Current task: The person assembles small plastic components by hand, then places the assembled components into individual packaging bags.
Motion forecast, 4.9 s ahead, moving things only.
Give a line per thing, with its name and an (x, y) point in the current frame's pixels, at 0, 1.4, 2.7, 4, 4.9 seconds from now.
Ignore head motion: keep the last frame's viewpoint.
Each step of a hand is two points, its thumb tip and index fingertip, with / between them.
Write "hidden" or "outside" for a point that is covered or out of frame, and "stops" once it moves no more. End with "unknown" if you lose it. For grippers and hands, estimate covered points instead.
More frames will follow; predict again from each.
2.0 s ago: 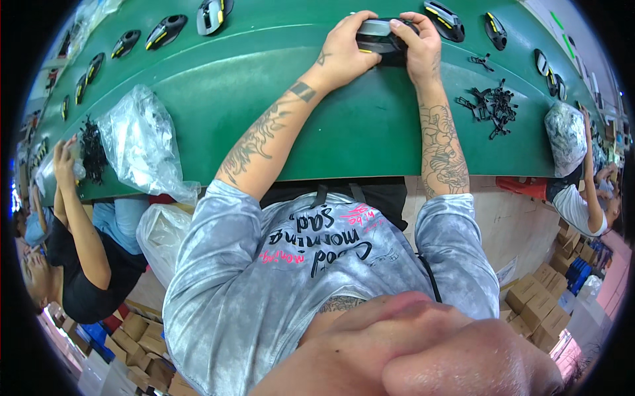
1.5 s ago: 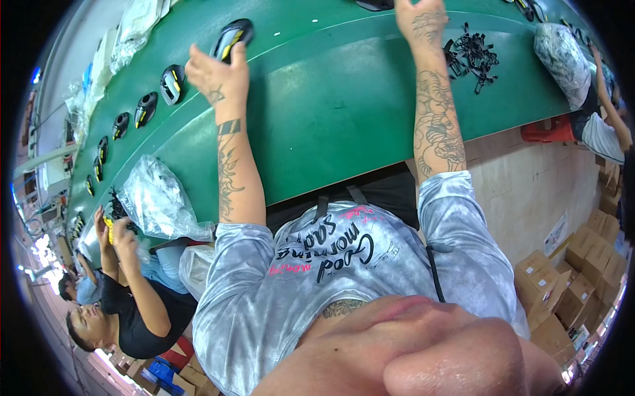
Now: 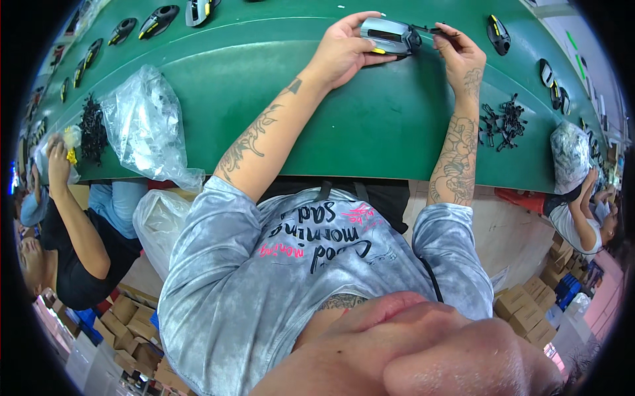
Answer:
grey and black mouse shell: (389, 38) (395, 38) outside stops
grey and black mouse shell: (498, 35) (498, 35) (498, 35) (449, 37) (415, 63)
small black plastic clip: (429, 31) (393, 36) hidden hidden hidden
left hand: (376, 41)/(381, 15) (380, 33)/(387, 21) outside (378, 17)/outside (389, 44)/(395, 19)
right hand: (437, 36)/(439, 25) (389, 34)/(414, 18) (459, 27)/(456, 25) (472, 28)/(468, 30) (476, 101)/(486, 96)

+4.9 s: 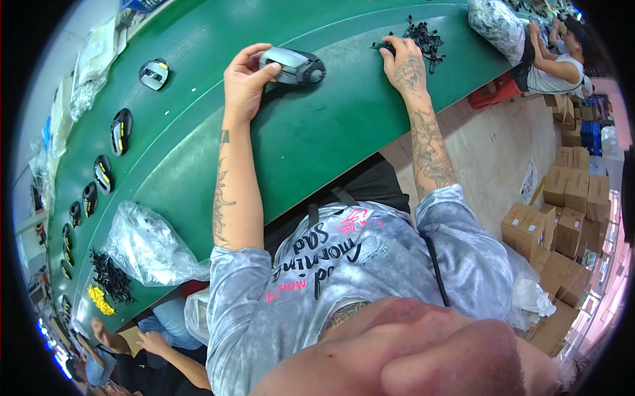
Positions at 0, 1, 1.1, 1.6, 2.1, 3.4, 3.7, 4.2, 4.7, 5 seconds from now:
grey and black mouse shell: (292, 67) (256, 56) (251, 60) (260, 57) (262, 50) (258, 50) (255, 52) (253, 51) stops
small black plastic clip: (383, 46) (260, 45) (259, 51) (266, 49) (272, 41) (266, 50) (262, 51) (260, 47) (258, 52) hidden
left hand: (276, 65)/(267, 43) (264, 59)/(259, 41) (262, 60)/(259, 41) (261, 56)/(261, 42) (262, 63)/(251, 37) (255, 55)/(254, 41) (249, 57)/(247, 43) (246, 52)/(251, 41) (247, 55)/(249, 44) (264, 60)/(248, 43)
right hand: (382, 49)/(387, 39) (265, 32)/(259, 27) (267, 36)/(257, 33) (267, 39)/(265, 36) (276, 28)/(283, 28) (262, 43)/(268, 29) (256, 46)/(263, 26) (262, 41)/(266, 22) stops

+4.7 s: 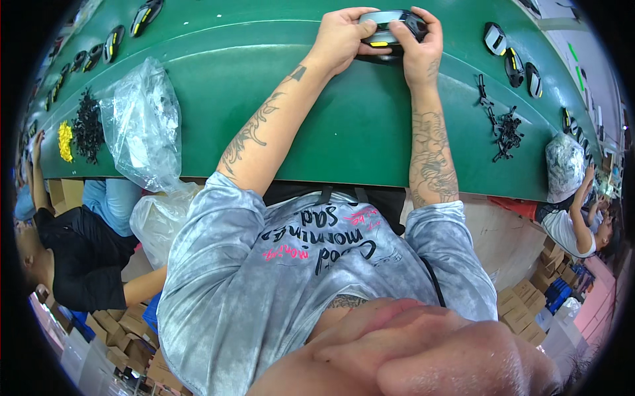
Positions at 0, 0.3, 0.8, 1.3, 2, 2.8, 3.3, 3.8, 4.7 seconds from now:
grey and black mouse shell: (391, 29) (389, 28) (359, 56) outside stops
grey and black mouse shell: (495, 39) (495, 39) (495, 39) (470, 34) (424, 30) (390, 34) (388, 36) (391, 39) (391, 32)
small black plastic clip: hidden hidden hidden hidden (456, 58) (393, 40) (390, 33) (386, 36) (386, 28)
left hand: (374, 21)/(382, 14) (386, 39)/(383, 13) (360, 72)/(365, 36) (440, 28)/(429, 0) (412, 36)/(410, 6) (375, 39)/(379, 17) (374, 34)/(378, 17) (369, 33)/(376, 20) (365, 24)/(375, 14)
right hand: (398, 21)/(410, 9) (401, 22)/(412, 10) (440, 17)/(429, 20) (491, 74)/(495, 71) (459, 60)/(458, 52) (411, 32)/(409, 21) (404, 32)/(414, 19) (398, 33)/(414, 16) (400, 34)/(411, 13)

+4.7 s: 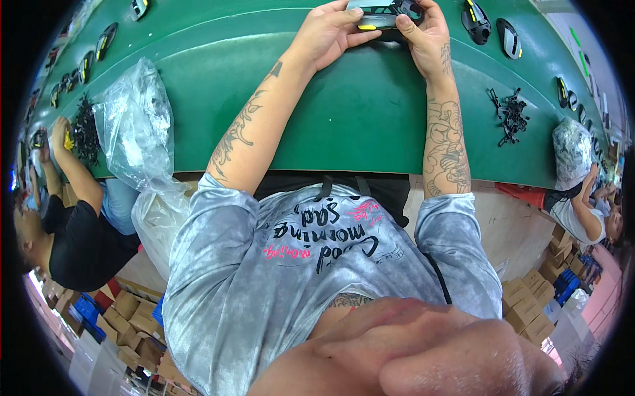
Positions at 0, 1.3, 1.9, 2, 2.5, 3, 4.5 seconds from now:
grey and black mouse shell: (384, 14) outside outside stops
grey and black mouse shell: (475, 21) hidden (456, 23) (451, 22) (408, 39) (381, 30) (376, 20)
small black plastic clip: hidden hidden (483, 57) (483, 57) (448, 27) outside (376, 18)
left hand: (355, 8)/outside (306, 2)/outside (442, 24)/(456, 3) (430, 24)/outside (390, 46)/(386, 17) (371, 33)/(369, 11) (360, 30)/(362, 4)
right hand: (392, 15)/outside (456, 20)/(464, 19) (472, 42)/(473, 35) (481, 45)/(487, 37) (436, 36)/(444, 27) (410, 13)/outside (395, 12)/(397, 12)

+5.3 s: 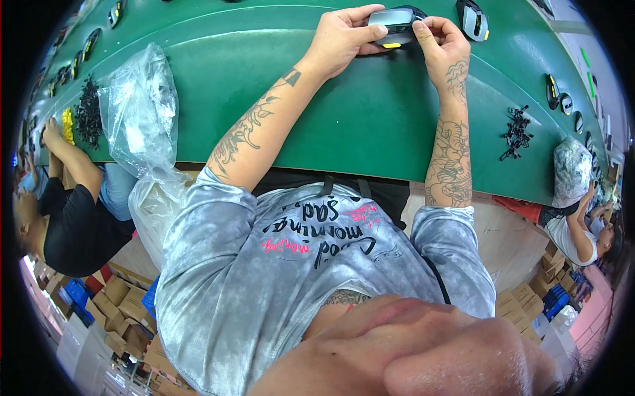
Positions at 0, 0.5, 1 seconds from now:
right hand: (414, 24)/(422, 23) (396, 28)/(420, 11) (398, 29)/(418, 10)

